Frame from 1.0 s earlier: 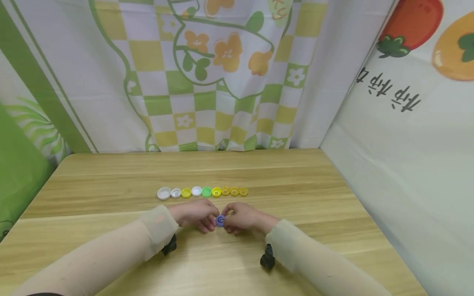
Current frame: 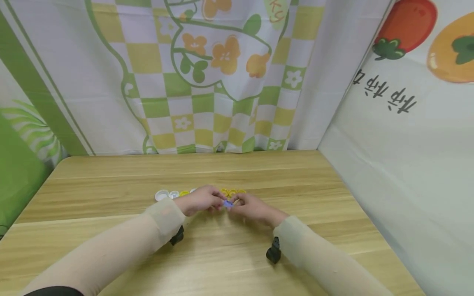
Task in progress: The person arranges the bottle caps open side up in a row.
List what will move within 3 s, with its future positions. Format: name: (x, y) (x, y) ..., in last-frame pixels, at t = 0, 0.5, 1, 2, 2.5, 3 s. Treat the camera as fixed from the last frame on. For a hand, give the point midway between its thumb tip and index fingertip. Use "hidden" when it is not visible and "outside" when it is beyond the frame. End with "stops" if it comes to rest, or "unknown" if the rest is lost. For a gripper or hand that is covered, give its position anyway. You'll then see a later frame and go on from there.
blue bottle cap: (228, 204) (236, 194) (244, 192) (256, 189) (254, 191) (253, 192)
left hand: (229, 201) (237, 193) (244, 191) (256, 185) stops
right hand: (233, 207) (241, 197) (251, 190) (262, 187) stops

